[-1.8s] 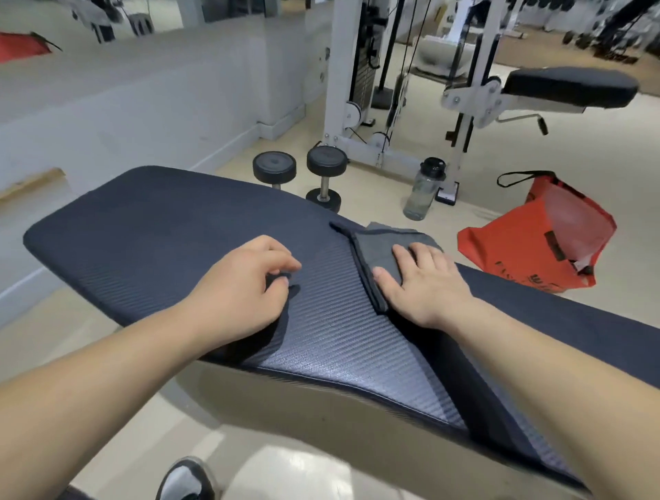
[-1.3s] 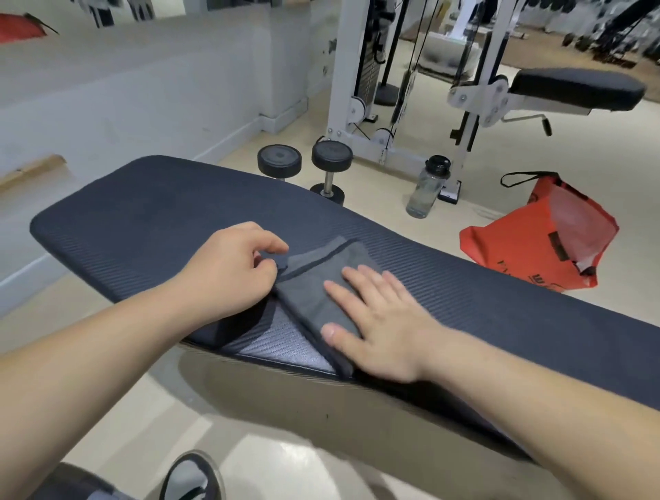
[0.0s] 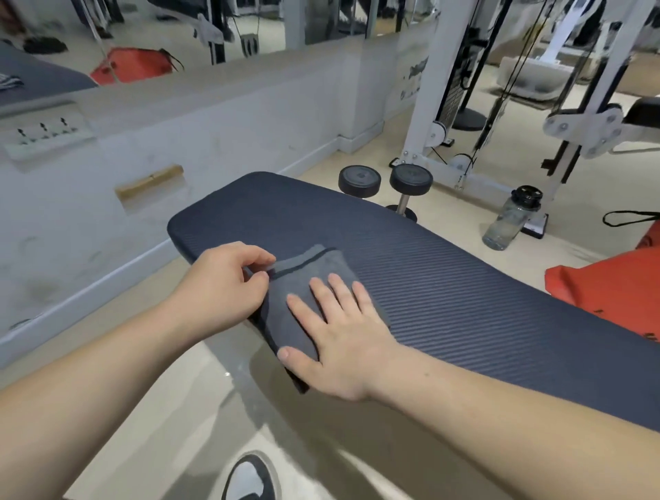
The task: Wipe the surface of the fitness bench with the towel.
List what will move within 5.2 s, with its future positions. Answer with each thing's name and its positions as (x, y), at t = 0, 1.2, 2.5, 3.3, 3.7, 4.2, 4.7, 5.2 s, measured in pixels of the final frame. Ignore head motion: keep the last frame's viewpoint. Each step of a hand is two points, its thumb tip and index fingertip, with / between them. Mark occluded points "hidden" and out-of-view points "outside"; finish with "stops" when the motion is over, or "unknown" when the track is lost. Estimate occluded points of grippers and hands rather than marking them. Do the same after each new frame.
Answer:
grey towel with black trim and green underside: (315, 301) (390, 225) (201, 219) (230, 232) (181, 210) (284, 179) (200, 204) (202, 251)
left hand: (259, 272)/(276, 260) (257, 255)/(274, 249) (155, 252)/(161, 235) (172, 254)/(187, 235) (154, 247)/(160, 228) (198, 241)/(207, 220) (153, 243)/(157, 222) (143, 273)/(159, 253)
right hand: (285, 342)/(293, 288) (374, 239)/(397, 222) (175, 242)/(189, 212) (211, 267)/(222, 232) (160, 213)/(179, 204) (273, 170)/(298, 172) (158, 218)/(176, 209) (215, 309)/(224, 295)

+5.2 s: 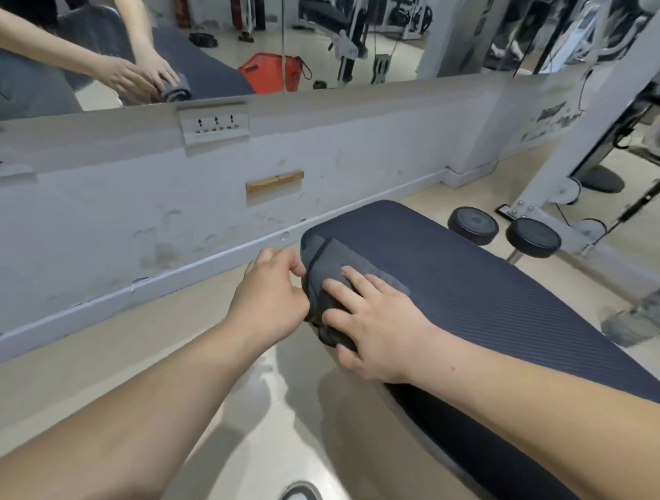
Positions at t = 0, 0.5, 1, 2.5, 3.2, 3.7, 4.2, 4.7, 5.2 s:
grey towel with black trim and green underside: (340, 280) (428, 409) (350, 304) outside hidden hidden hidden outside outside
left hand: (287, 291)/(304, 274) (421, 402)/(367, 365) (339, 276)/(317, 283) outside unknown
right hand: (345, 349)/(346, 331) (472, 419)/(474, 440) (525, 379)/(533, 412) outside unknown

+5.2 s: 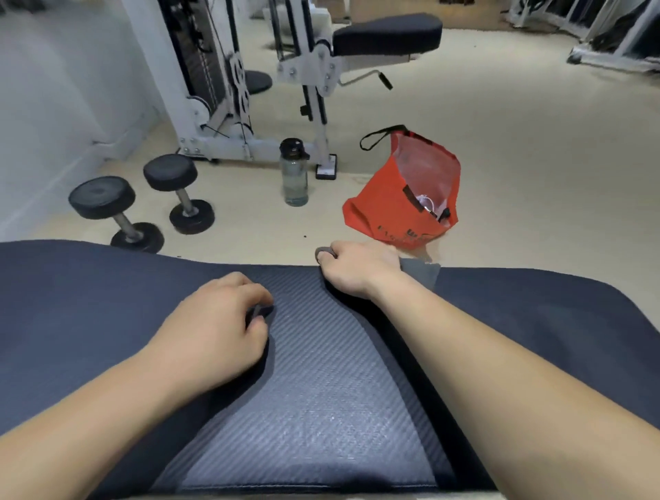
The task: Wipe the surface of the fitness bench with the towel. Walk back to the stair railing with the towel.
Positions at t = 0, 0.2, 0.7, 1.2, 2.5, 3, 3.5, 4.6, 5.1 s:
grey towel with black trim and green underside: (412, 268) (356, 266) (119, 236) outside (152, 471) (227, 415) (295, 324) hidden hidden
left hand: (258, 313)/(275, 302) (173, 314)/(200, 305) outside outside (115, 402)/(152, 387) (208, 365)/(235, 362) (260, 329)/(281, 280) unknown
right hand: (326, 249)/(332, 265) (268, 248)/(280, 261) (106, 233)/(132, 249) outside (166, 396)/(161, 448) (242, 346)/(227, 347) (354, 295)/(330, 289) unknown

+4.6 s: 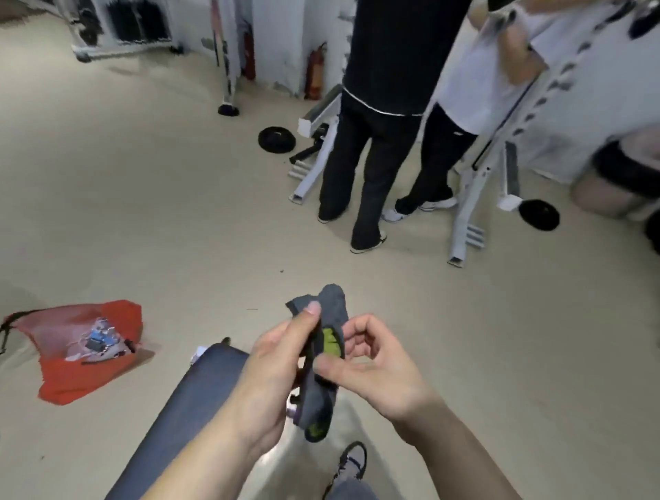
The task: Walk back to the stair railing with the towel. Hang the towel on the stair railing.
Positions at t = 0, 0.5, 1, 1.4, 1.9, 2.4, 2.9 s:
grey towel with black trim and green underside: (322, 356) (638, 411) outside outside outside outside outside
left hand: (322, 308)/(340, 324) (646, 388)/(635, 380) outside outside outside outside outside
right hand: (312, 370)/(333, 345) outside outside outside outside outside outside

